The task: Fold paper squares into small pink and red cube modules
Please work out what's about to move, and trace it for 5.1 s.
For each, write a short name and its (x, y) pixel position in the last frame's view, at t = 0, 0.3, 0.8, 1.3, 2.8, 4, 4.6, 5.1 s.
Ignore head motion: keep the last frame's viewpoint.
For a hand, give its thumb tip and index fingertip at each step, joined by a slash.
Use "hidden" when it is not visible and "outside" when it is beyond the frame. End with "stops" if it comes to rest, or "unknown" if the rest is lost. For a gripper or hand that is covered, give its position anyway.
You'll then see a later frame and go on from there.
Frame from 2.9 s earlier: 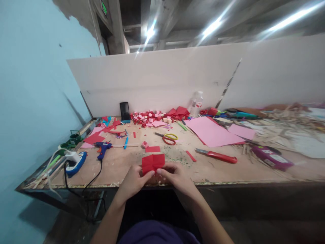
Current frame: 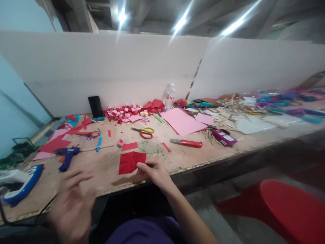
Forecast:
red folded paper square: (132, 162) (129, 164) (128, 163) (126, 161) (126, 167) (126, 170) stops
left hand: (106, 173)/(100, 161) (133, 170)/(131, 163) (130, 171)/(130, 174) (128, 165)/(130, 163) (130, 170)/(132, 166) stops
right hand: (136, 162)/(138, 173) (134, 163)/(135, 174) (134, 162)/(135, 174) (135, 159)/(138, 171) (133, 165)/(131, 162) (131, 168)/(130, 171) stops

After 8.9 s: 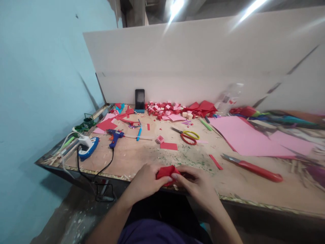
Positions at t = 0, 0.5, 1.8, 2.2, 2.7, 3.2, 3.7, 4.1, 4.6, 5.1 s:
left hand: (172, 177)/(174, 175) (171, 177)/(173, 174) (172, 180)/(171, 178) (172, 180)/(171, 178) (171, 178)/(172, 178) (173, 181)/(169, 183) (173, 181)/(171, 182) (174, 181)/(170, 185) (174, 182)/(170, 187) (176, 181)/(173, 185)
right hand: (172, 173)/(172, 178) (173, 175)/(171, 174) (173, 174)/(173, 183) (174, 173)/(174, 183) (175, 176)/(172, 179) (174, 175)/(174, 181) (174, 175)/(174, 182) (172, 178)/(172, 185) stops

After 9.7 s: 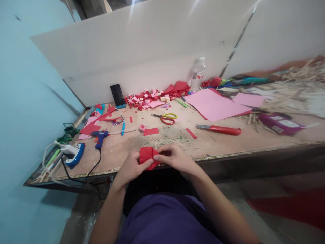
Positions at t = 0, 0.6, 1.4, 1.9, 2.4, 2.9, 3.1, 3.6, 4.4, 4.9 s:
red folded paper square: (148, 157) (148, 155) (148, 155) (147, 156) (150, 159) (152, 158) (150, 153) (151, 148) (151, 142) (150, 141)
left hand: (154, 159)/(155, 161) (154, 158)/(155, 159) (154, 158)/(155, 160) (152, 155)/(153, 158) (154, 159)/(155, 161) (156, 160)/(154, 162) (153, 155)/(154, 157) (150, 151)/(150, 148) (151, 151)/(152, 152) (149, 149)/(150, 153)
right hand: (153, 156)/(155, 161) (153, 154)/(156, 161) (153, 155)/(157, 161) (153, 155)/(154, 161) (153, 154)/(155, 160) (157, 152)/(158, 157) (157, 149)/(159, 154) (158, 145)/(158, 150) (157, 146)/(159, 149) (162, 139)/(163, 147)

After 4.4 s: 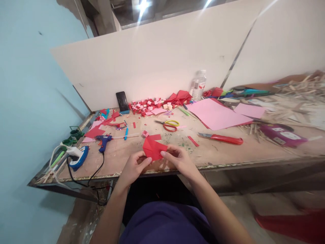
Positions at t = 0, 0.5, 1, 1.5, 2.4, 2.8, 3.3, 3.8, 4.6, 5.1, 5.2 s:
red folded paper square: (154, 148) (152, 147) (155, 152) (153, 154) (152, 155) (149, 154) (149, 154) (150, 154) (148, 154) stops
right hand: (160, 152)/(161, 155) (164, 146)/(165, 154) (160, 153)/(158, 154) (155, 160)/(156, 163) (154, 168)/(158, 168) (158, 158)/(155, 161) (156, 156)/(158, 164) (155, 157)/(157, 164) (154, 157)/(156, 166) stops

